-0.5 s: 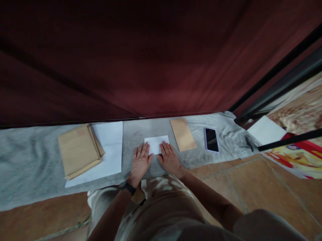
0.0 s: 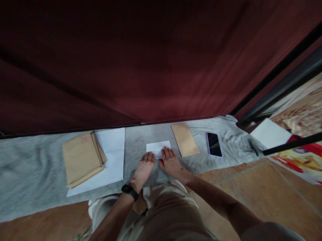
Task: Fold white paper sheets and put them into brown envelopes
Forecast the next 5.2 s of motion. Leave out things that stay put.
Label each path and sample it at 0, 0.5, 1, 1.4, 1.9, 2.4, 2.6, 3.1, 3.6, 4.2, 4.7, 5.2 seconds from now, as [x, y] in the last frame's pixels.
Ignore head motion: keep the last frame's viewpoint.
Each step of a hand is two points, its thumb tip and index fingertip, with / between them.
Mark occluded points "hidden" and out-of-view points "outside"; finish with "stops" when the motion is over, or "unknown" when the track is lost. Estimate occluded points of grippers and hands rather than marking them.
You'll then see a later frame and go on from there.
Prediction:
folded white paper sheet: [158, 150] [157, 150] [160, 152] [160, 152] [159, 153] [162, 154] [163, 157] stops
brown envelope: [81, 157] [81, 157] [81, 157] [81, 157] [81, 157] [81, 157] [81, 157] [81, 157] [81, 158] [80, 159] [79, 160] [104, 167]
right hand: [161, 160]/[161, 151] [165, 143]/[167, 147] [168, 146]/[168, 141] [162, 156]/[160, 147] [167, 161]/[163, 153] [171, 148]/[170, 144] [170, 149]/[171, 143] [160, 159]/[157, 150] [155, 166]/[155, 153] [155, 165]/[155, 153] stops

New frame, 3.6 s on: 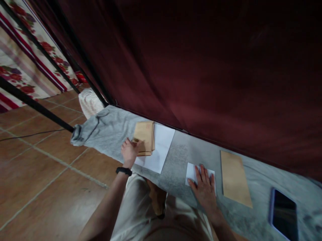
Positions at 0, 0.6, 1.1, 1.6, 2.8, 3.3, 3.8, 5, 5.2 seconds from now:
brown envelope: [143, 137] [144, 137] [144, 138] [154, 153] [150, 149] stops
right hand: [191, 181]/[196, 168] [192, 180]/[196, 168] [192, 180]/[197, 168] [192, 179]/[197, 168] [192, 179]/[197, 168] [200, 182]/[200, 169] [202, 184]/[201, 172] [203, 179]/[205, 169] [203, 178]/[204, 167]

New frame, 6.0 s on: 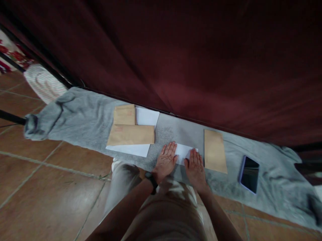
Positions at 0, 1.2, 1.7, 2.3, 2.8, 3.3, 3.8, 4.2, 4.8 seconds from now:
brown envelope: [131, 135] [131, 135] [132, 135] [133, 136] [133, 137] [148, 148] [154, 153] [156, 155] [157, 157]
left hand: [176, 156]/[177, 145] [178, 157]/[177, 146] [160, 149]/[158, 134] [145, 147]/[148, 128] [146, 149]/[151, 129] [162, 160]/[166, 137] [167, 166]/[172, 143] [167, 168]/[175, 147] [169, 170]/[174, 146]
right hand: [186, 159]/[192, 150] [187, 161]/[192, 151] [183, 162]/[186, 152] [182, 162]/[186, 152] [183, 162]/[186, 151] [180, 157]/[182, 148] [178, 156]/[176, 158] [177, 158]/[178, 160] [179, 159]/[178, 160]

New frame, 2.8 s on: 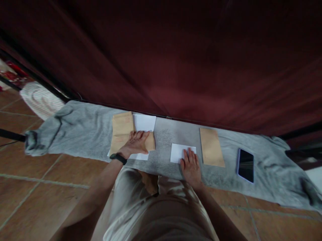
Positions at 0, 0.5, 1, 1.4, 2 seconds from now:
brown envelope: [133, 143] [148, 152] [155, 156] [157, 157] [159, 159]
left hand: [147, 153]/[149, 133] [162, 161]/[164, 139] [167, 166]/[170, 144] [168, 168]/[173, 147] [171, 170]/[173, 147]
right hand: [182, 161]/[185, 151] [180, 157]/[180, 148] [177, 156]/[175, 158] [177, 157]/[178, 159] [178, 158]/[178, 159]

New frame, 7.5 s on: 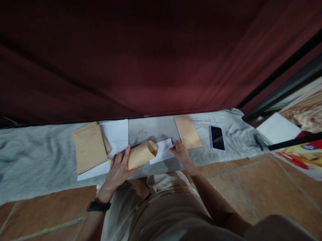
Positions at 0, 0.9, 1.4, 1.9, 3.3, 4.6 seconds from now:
folded white paper sheet: [162, 151] [169, 144] [168, 148] [168, 150] [162, 148] hidden
brown envelope: [134, 158] [134, 158] [135, 157] [135, 158] [142, 156] [154, 136]
left hand: [136, 166]/[130, 146] [136, 166]/[129, 146] [137, 166]/[130, 146] [139, 166]/[132, 146] [145, 166]/[142, 144] [147, 151]/[133, 140]
right hand: [171, 150]/[173, 146] [176, 145]/[175, 144] [179, 147]/[176, 145] [177, 148]/[172, 147] [160, 153]/[159, 157] [167, 144]/[166, 145]

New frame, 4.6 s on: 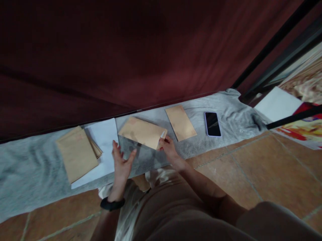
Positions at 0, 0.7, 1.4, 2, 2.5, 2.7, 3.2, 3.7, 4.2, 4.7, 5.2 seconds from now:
brown envelope: [143, 133] [143, 135] [144, 138] [144, 139] [143, 136] [143, 136] [145, 136] [145, 135] [152, 134] stops
left hand: [136, 150]/[120, 141] [150, 147]/[148, 145] [145, 150]/[140, 146] [149, 126]/[147, 118] [151, 146]/[152, 137] [154, 153]/[154, 143] [153, 157]/[155, 149] [148, 159]/[154, 150] [149, 157]/[156, 147] [152, 150]/[155, 147] [158, 124]/[158, 117]
right hand: [159, 139]/[158, 140] [160, 142]/[161, 144] [156, 151]/[150, 145] [155, 151]/[149, 144] [157, 151]/[151, 150] [156, 146]/[149, 143] [138, 130]/[134, 125] [143, 116]/[142, 117] [148, 134]/[145, 126] [159, 158]/[153, 148] [161, 158]/[154, 151]

